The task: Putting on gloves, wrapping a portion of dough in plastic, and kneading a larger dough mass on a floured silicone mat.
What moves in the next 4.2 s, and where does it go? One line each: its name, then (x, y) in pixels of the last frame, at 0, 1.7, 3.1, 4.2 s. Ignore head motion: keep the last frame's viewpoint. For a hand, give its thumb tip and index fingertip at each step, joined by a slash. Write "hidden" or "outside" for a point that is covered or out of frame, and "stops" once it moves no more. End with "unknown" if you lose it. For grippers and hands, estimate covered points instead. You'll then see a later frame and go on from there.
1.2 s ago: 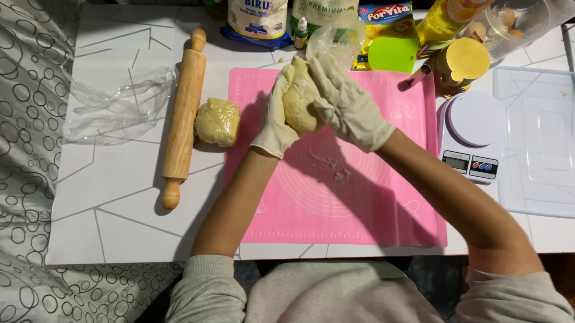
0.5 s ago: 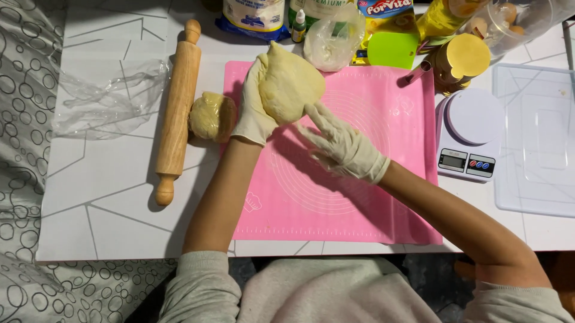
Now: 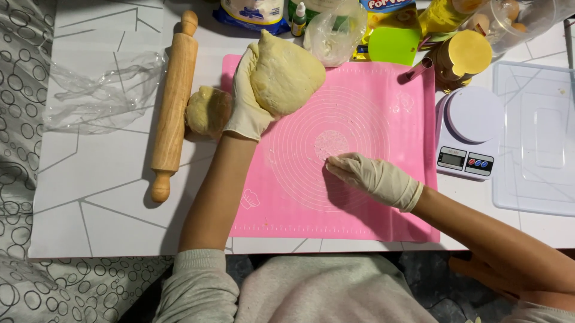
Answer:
large pale yellow dough mass: (285, 75) (294, 100) (296, 85) (251, 61)
left hand: (257, 44)/(275, 50) (291, 68)/(308, 56) (266, 52)/(290, 57) (209, 46)/(228, 47)
right hand: (362, 161)/(327, 166) (302, 94)/(303, 57) (317, 145)/(316, 111) (268, 152)/(268, 109)

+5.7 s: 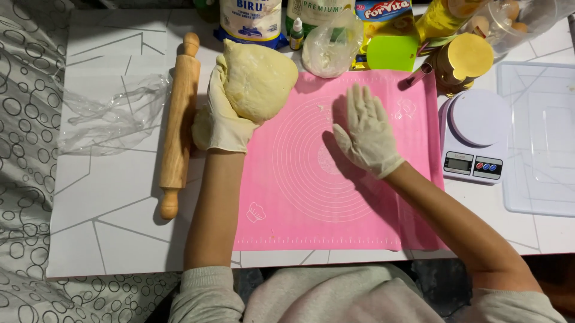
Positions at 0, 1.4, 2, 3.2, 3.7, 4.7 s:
large pale yellow dough mass: (258, 80) (307, 99) (368, 130) (258, 111) (236, 106) (273, 123)
left hand: (221, 55)/(238, 54) (285, 67)/(299, 72) (307, 97)/(322, 83) (262, 119)/(287, 117) (232, 149)/(256, 143) (244, 104)/(268, 95)
right hand: (329, 132)/(342, 94) (366, 140)/(360, 108) (384, 91)/(350, 90) (335, 165)/(361, 128) (269, 184)/(256, 153) (322, 115)/(318, 111)

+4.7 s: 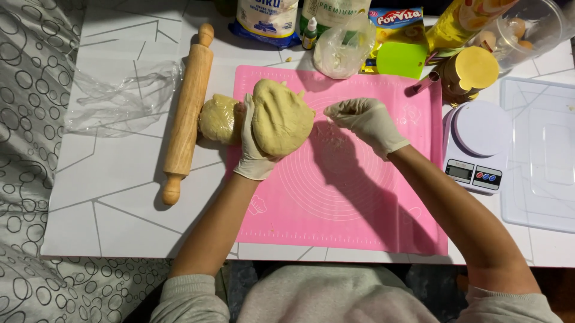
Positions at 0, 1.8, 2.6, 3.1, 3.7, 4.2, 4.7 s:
left hand: (254, 96)/(279, 90) (290, 102)/(280, 99) (252, 102)/(269, 98) (274, 104)/(275, 97) (291, 111)/(280, 107) (285, 102)/(282, 106) (284, 108)/(278, 103)
right hand: (329, 114)/(325, 110) (330, 142)/(330, 139) (294, 105)/(277, 95) (262, 159)/(263, 119) (303, 161)/(296, 142) (323, 143)/(318, 139) (328, 144)/(327, 147)

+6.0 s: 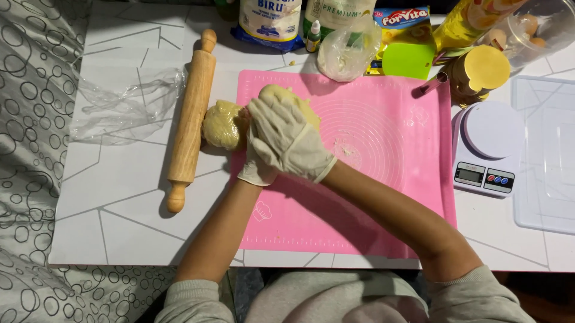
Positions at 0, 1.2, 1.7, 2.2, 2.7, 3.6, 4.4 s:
large pale yellow dough mass: (289, 112) (284, 126) (286, 126) (286, 129) (287, 121) (291, 120) (281, 127)
left hand: (260, 103)/(282, 86) (251, 118)/(273, 107) (260, 104)/(270, 106) (258, 110)/(270, 112) (247, 107)/(266, 104) (249, 103)/(280, 92) (253, 113)/(275, 104)
right hand: (254, 145)/(251, 108) (346, 143)/(341, 124) (337, 150)/(343, 161) (321, 94)/(317, 87) (275, 170)/(263, 137) (271, 154)/(268, 121) (345, 163)/(333, 148)

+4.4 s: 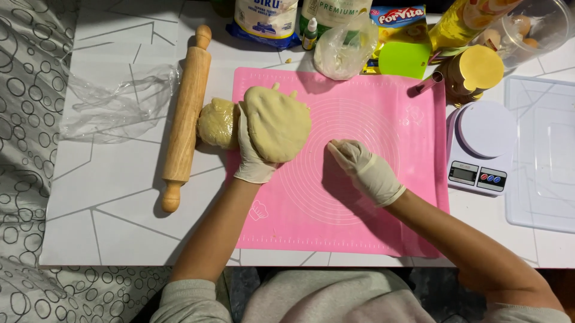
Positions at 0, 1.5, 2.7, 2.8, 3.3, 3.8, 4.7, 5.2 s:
large pale yellow dough mass: (277, 123) (276, 120) (278, 126) (280, 124) (321, 140) (372, 137) (359, 126) (368, 118)
left hand: (248, 108)/(271, 99) (244, 98)/(273, 88) (251, 104)/(276, 97) (250, 106)/(276, 98) (287, 111)/(306, 104) (349, 96)/(351, 96) (364, 113)/(337, 84) (390, 127)/(366, 89)
right hand: (341, 159)/(329, 144) (255, 141)/(249, 107) (316, 185)/(308, 152) (332, 172)/(329, 138) (317, 115)/(314, 87) (395, 100)/(378, 94) (380, 106)/(370, 107) (366, 122)/(371, 103)

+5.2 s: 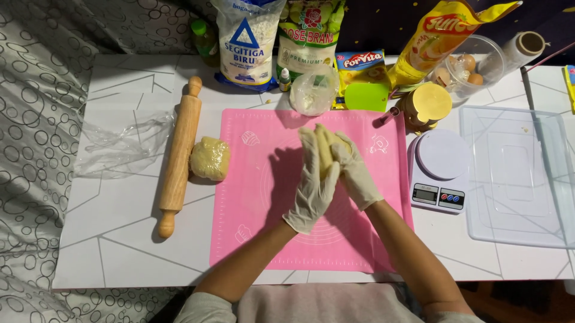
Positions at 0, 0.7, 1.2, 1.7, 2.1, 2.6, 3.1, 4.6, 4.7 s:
large pale yellow dough mass: (325, 153) (318, 163) (318, 155) (319, 164) (319, 170) (323, 168) (322, 166) (313, 150) (306, 148)
left hand: (338, 162)/(318, 133) (329, 137)/(312, 131) (310, 138)/(304, 117) (307, 138)/(309, 138) (312, 137)/(318, 134) (310, 153)/(318, 158) (341, 158)/(320, 142) (327, 165)/(300, 138) (318, 153)/(316, 138)
right hand: (327, 155)/(333, 138) (318, 161)/(325, 136) (336, 148)/(337, 132) (350, 141)/(333, 133) (321, 158)/(320, 136) (344, 138)/(328, 129) (331, 141)/(324, 120) (333, 142)/(331, 121) (335, 142)/(331, 120)

